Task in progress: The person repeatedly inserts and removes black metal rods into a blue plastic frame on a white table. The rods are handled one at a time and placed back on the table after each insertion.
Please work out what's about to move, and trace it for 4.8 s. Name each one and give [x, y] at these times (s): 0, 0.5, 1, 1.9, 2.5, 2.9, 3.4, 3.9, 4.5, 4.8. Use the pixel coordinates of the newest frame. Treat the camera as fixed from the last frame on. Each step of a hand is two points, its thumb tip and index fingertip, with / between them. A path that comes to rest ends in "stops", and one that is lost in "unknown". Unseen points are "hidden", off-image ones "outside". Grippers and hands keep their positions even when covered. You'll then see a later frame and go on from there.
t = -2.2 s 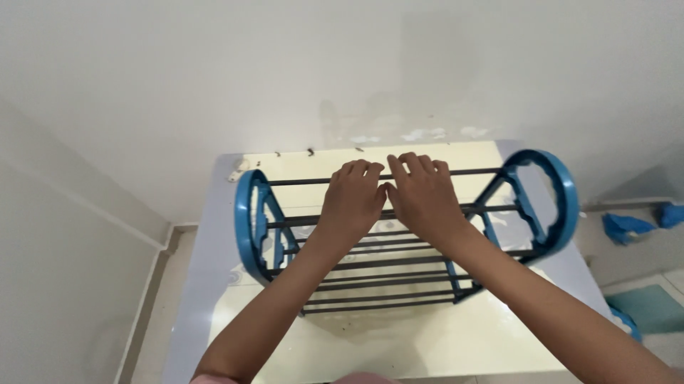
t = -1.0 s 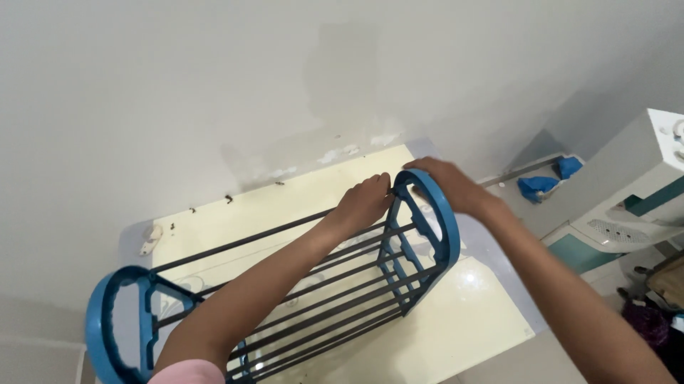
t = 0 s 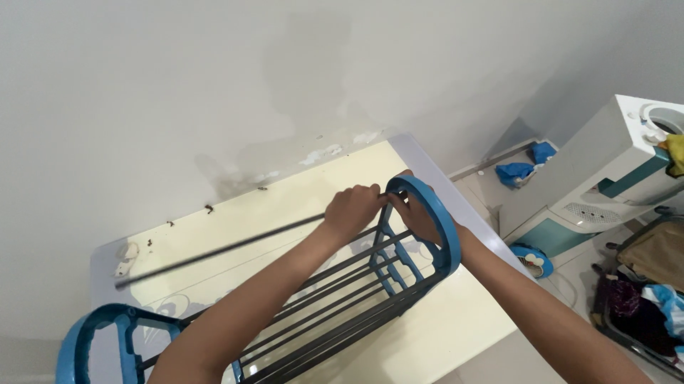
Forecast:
black metal rod: [256, 239] [258, 223] [250, 200] [331, 260] [417, 333] [460, 320] [482, 288] [490, 272] [456, 267] [449, 270]
left hand: [388, 199]/[373, 202] [368, 185]/[359, 184] [392, 182]/[378, 178] [420, 263]/[412, 246] [417, 344]/[410, 329] [436, 336]/[428, 326] [464, 304]/[459, 300] [468, 286]/[466, 285] [427, 265]/[436, 249] [422, 267]/[430, 250]
right hand: [389, 199]/[398, 189] [412, 186]/[414, 160] [408, 175]/[404, 156] [482, 250]/[482, 233] [469, 325]/[462, 310] [487, 319]/[482, 308] [500, 288]/[494, 283] [510, 271]/[506, 267] [470, 285]/[470, 282] [457, 289]/[460, 286]

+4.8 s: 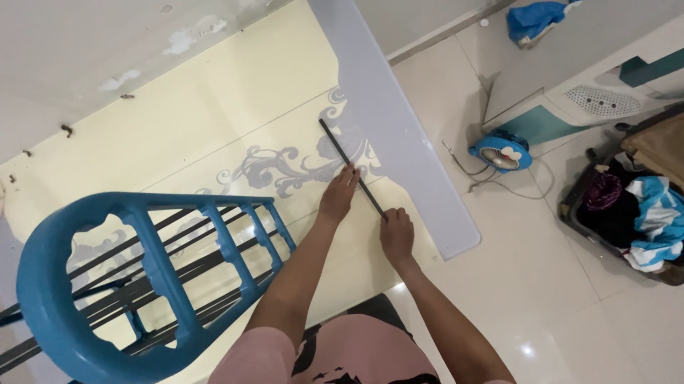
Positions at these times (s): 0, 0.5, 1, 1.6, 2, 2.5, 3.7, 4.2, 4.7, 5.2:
black metal rod: [373, 198] [367, 209] [358, 197] stops
black metal rod: [8, 286] [8, 286] [8, 286] [8, 286] [8, 286] [89, 223] [142, 212] [128, 221] [121, 223] [110, 214]
left hand: [346, 189]/[359, 168] [340, 212]/[354, 184] [285, 302]/[288, 270] outside outside outside outside outside outside outside
right hand: [382, 219]/[386, 216] [374, 226]/[381, 211] [309, 290]/[310, 274] outside outside outside outside outside outside outside

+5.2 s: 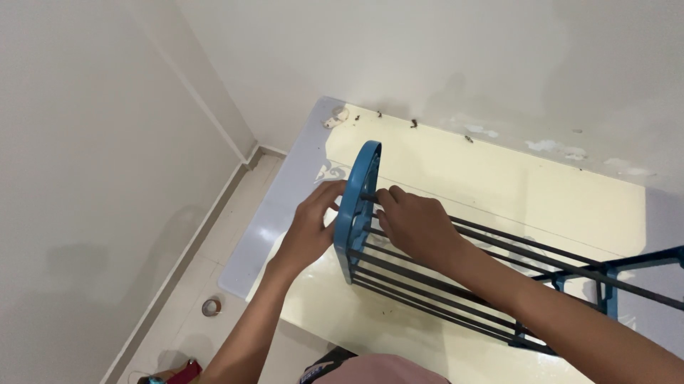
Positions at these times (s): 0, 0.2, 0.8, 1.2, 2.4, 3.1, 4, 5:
black metal rod: [529, 253] [525, 250] [507, 245] [500, 242] [488, 226] [494, 226] [487, 222] [504, 269]
left hand: [350, 215]/[355, 181] [335, 200]/[337, 178] [424, 237]/[431, 220] [490, 259]/[500, 236] [624, 288]/[625, 273] [625, 283]/[617, 280] [619, 282]/[614, 271] [571, 343]/[560, 322]
right hand: [380, 219]/[384, 201] [393, 221]/[396, 196] [442, 240]/[454, 212] [498, 265]/[518, 240] outside [657, 278]/[651, 249] outside outside

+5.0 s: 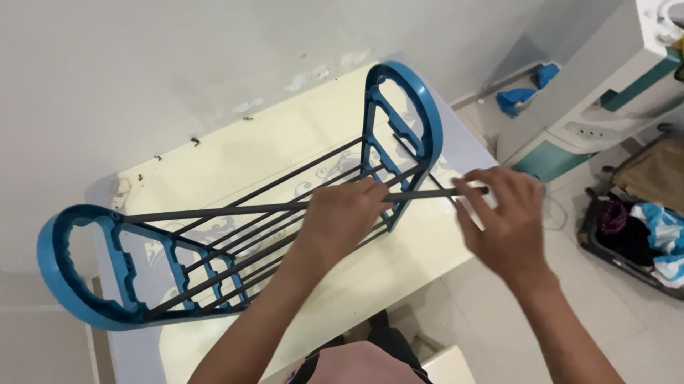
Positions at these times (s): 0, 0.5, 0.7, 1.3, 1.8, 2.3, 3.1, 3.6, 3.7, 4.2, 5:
black metal rod: [308, 206] [360, 259] [402, 288] [558, 246] [608, 186] [545, 164] [469, 171] [471, 163] stops
left hand: [392, 207]/[377, 201] [394, 250]/[381, 243] [423, 274]/[409, 265] [485, 257]/[474, 252] [518, 218]/[518, 211] [473, 184]/[477, 169] [443, 201]/[439, 181] [444, 205]/[440, 184] [444, 205]/[439, 184] [459, 210]/[455, 188] [399, 244]/[389, 225]
right hand: [461, 199]/[458, 185] [459, 246]/[454, 234] [442, 268]/[441, 256] [539, 256]/[536, 245] [580, 227]/[579, 219] [525, 208]/[525, 201] [459, 199]/[459, 195] [462, 199]/[463, 189] [465, 198]/[466, 187] [472, 199]/[472, 182] [416, 232]/[411, 214]

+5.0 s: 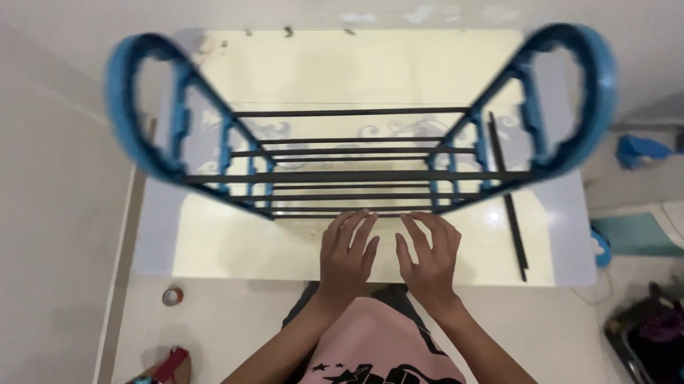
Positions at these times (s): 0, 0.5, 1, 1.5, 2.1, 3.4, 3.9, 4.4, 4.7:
black metal rod: [361, 177] [361, 177] [381, 176] [386, 172] [387, 176] [342, 183] [345, 181] stops
left hand: [375, 238]/[374, 214] [250, 213]/[225, 201] [229, 164]/[216, 139] [225, 149]/[231, 149] [242, 158]/[240, 140] [412, 188]/[421, 159] [501, 176]/[509, 164] [521, 175]/[510, 159] [522, 176]/[509, 162]
right hand: [399, 235]/[403, 216] [292, 201]/[281, 185] [234, 190]/[235, 173] [240, 187]/[244, 171] [245, 195]/[249, 183] [459, 203]/[473, 183] [536, 176]/[569, 155] [527, 170]/[543, 163] [529, 172]/[545, 168]

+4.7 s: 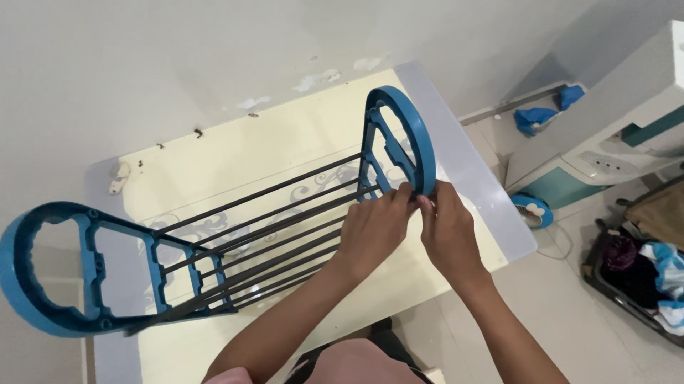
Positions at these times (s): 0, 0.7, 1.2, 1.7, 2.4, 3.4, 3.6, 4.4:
black metal rod: [278, 262] [268, 298] [307, 317] [386, 308] [513, 252] [461, 200] [455, 195] [445, 181]
left hand: [415, 204]/[403, 195] [396, 255]/[384, 248] [373, 313]/[362, 309] [398, 314]/[388, 309] [482, 270]/[477, 265] [437, 201]/[444, 186] [431, 205]/[431, 185] [439, 223]/[432, 201]
right hand: [419, 199]/[429, 191] [399, 248]/[400, 236] [441, 303]/[443, 284] [464, 304]/[462, 291] [539, 252]/[535, 243] [485, 230]/[485, 226] [472, 221]/[473, 218] [451, 218]/[452, 203]

